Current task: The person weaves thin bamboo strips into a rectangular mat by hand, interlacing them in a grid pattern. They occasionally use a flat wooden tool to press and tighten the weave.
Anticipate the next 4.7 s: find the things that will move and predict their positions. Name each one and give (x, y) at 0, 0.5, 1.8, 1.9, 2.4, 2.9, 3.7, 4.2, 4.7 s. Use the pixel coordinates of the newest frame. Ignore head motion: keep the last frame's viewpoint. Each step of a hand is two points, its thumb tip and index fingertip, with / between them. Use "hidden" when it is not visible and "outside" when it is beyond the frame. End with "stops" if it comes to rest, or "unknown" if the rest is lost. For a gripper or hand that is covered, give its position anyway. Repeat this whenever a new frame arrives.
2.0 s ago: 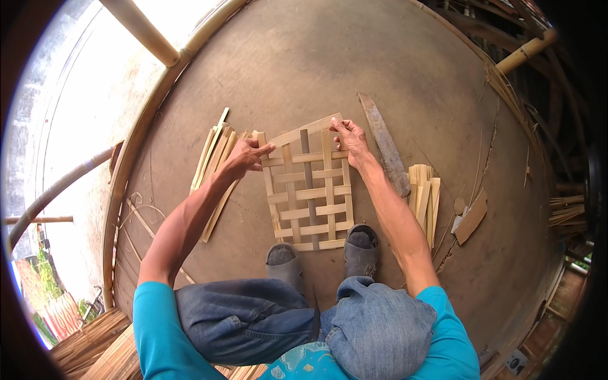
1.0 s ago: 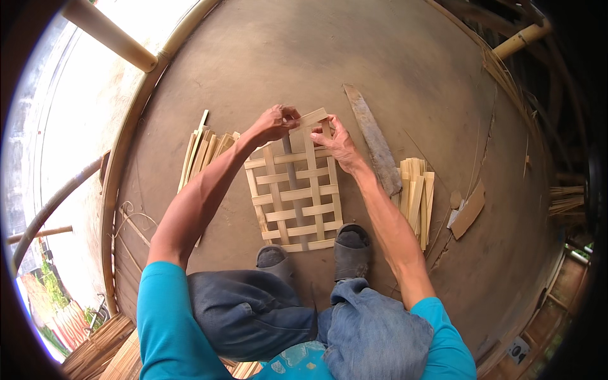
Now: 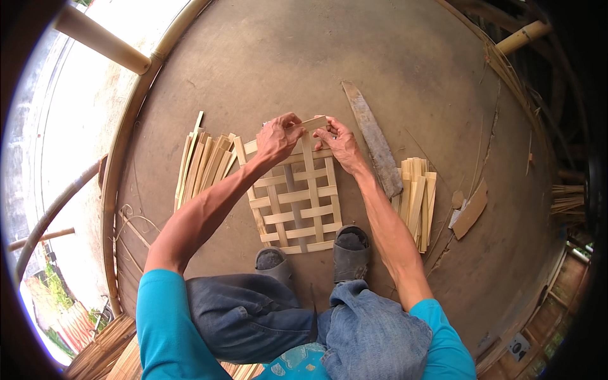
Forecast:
left hand: (303, 128)/(298, 125) (304, 127)/(296, 124) (309, 135)/(299, 126) (309, 135)/(299, 126) (308, 136)/(299, 124) (238, 105)/(234, 111) (255, 133)/(256, 140) (257, 136)/(261, 141) (259, 138)/(261, 144)
right hand: (316, 129)/(315, 121) (317, 123)/(317, 123) (317, 125)/(321, 116) (318, 125)/(321, 117) (316, 133)/(318, 114) (316, 134)/(316, 115) (305, 137)/(306, 129) (306, 144)/(305, 129) (306, 146)/(301, 133)

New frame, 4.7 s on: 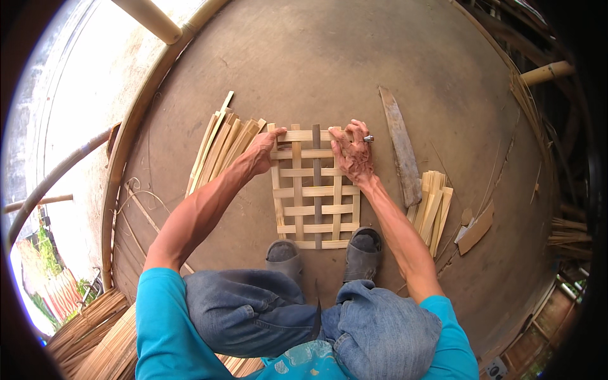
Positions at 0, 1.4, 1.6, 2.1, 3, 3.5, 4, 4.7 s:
left hand: (287, 128)/(286, 134) (285, 128)/(290, 133) (283, 128)/(290, 131) (278, 134)/(284, 138) (277, 138)/(277, 142) (281, 137)/(282, 142) (277, 141)/(281, 141) (280, 158)/(280, 156)
right hand: (334, 143)/(331, 130) (334, 144)/(332, 131) (333, 145)/(331, 130) (355, 139)/(358, 123) (349, 130)/(351, 129) (349, 131)/(353, 128) (351, 136)/(352, 131) (352, 149)/(350, 150)

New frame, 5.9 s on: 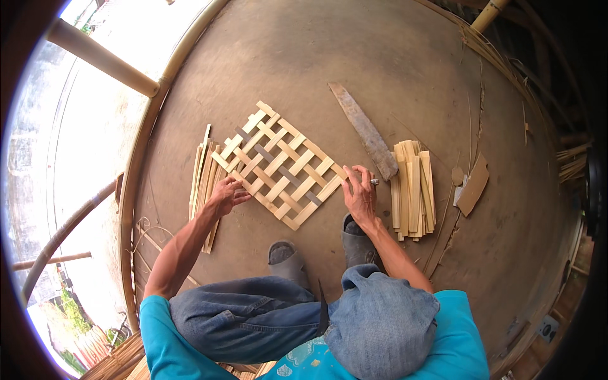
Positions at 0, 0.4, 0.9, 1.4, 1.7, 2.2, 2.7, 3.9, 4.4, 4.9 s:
woven bamboo mat: (279, 166) (281, 172) (290, 160) (296, 164) (296, 160) (296, 163) (296, 168) stops
flat bamboo strip: (243, 136) (250, 136) (262, 116) (276, 116) (280, 111) (280, 114) (279, 119) (276, 123) stops
left hand: (242, 179)/(243, 180) (244, 182)/(247, 180) (245, 169)/(251, 169) (254, 167)/(256, 159) (256, 165)/(254, 154) (255, 167)/(254, 156) (256, 170)/(255, 158) (262, 174)/(253, 157) (270, 183)/(242, 156) (268, 186)/(244, 160)
right hand: (344, 182)/(346, 168) (344, 179)/(350, 172) (355, 189)/(353, 186) (353, 197)/(352, 194) (352, 199)/(351, 195) (352, 203)/(352, 197) (350, 203)/(352, 198) (333, 225)/(328, 197) (331, 225)/(322, 204) (331, 224)/(321, 205)

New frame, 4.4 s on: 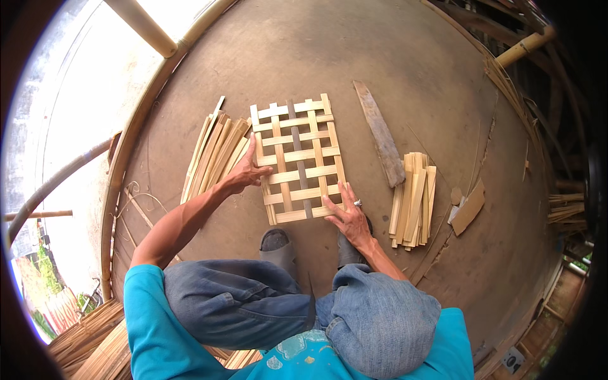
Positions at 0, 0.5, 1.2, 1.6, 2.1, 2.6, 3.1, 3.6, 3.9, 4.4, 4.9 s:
right hand: (327, 220)/(322, 198) (328, 219)/(321, 199) (329, 219)/(322, 198) (328, 218)/(323, 197) (346, 214)/(349, 200) (420, 215)/(426, 211) (414, 215)/(422, 211) (409, 214)/(414, 210) (405, 210)/(411, 211) (420, 210)/(422, 207) (395, 215)/(402, 217)

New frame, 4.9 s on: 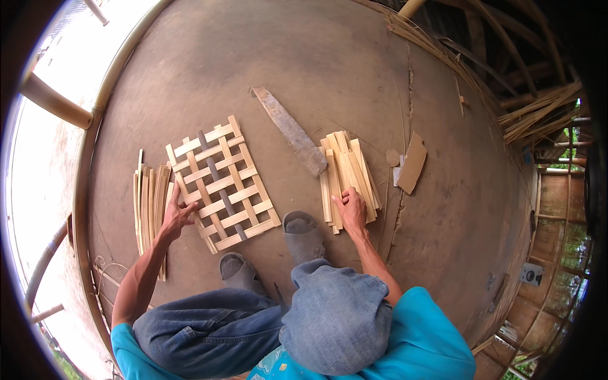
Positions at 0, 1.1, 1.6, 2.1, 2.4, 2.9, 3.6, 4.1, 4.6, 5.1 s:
flat bamboo strip: (201, 140) (204, 140) (203, 141) (200, 143) (201, 143) (201, 144) (202, 143) (206, 141) (216, 140) (214, 143)
flat bamboo strip: hidden hidden hidden hidden hidden hidden (353, 194) (342, 162) (223, 126) (215, 131)
pile of short bamboo strips: (348, 181) (344, 179) (344, 179) (344, 179) (346, 178) (345, 176) (340, 170) stops
left hand: (196, 203)/(176, 180) (195, 205)/(175, 181) (194, 206)/(174, 184) (192, 210)/(174, 188) (192, 211)/(175, 188) (194, 214)/(181, 193) (194, 214)/(185, 199) (196, 214)/(188, 200) stops
right hand: (334, 197)/(343, 196) (361, 172)/(345, 173) (357, 175)/(361, 170) (327, 189)/(336, 181) (331, 189)/(337, 181) (344, 186)/(348, 180) (353, 190)/(354, 189) (325, 159)/(324, 151) (220, 127)/(216, 122) (214, 128)/(209, 128)

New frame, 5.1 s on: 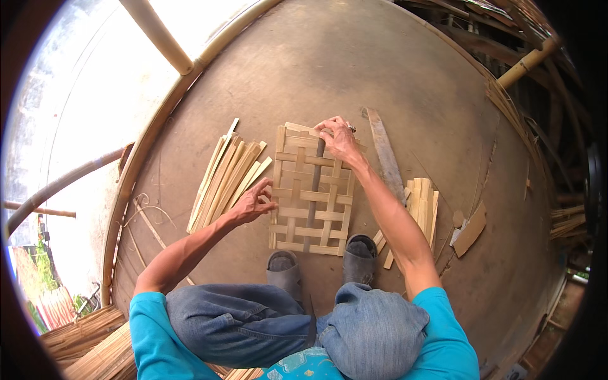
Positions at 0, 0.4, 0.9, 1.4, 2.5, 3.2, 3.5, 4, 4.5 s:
flat bamboo strip: (323, 134) (321, 133) (320, 134) (319, 133) (317, 133) stops
left hand: (279, 205)/(272, 186) (279, 128)/(273, 126) (281, 126)/(290, 125) (280, 124)/(290, 125) (282, 123)/(291, 121) (280, 120)/(291, 122) (282, 119)/(285, 127) (279, 126)/(283, 127) (279, 125)/(283, 126)
right hand: (323, 131)/(317, 128) (321, 133)/(314, 130) (318, 133)/(309, 129) (320, 133)/(311, 131) (319, 135)/(308, 129) (317, 135)/(306, 129) (311, 137)/(300, 130) (310, 136)/(301, 130) (340, 142)/(340, 139)

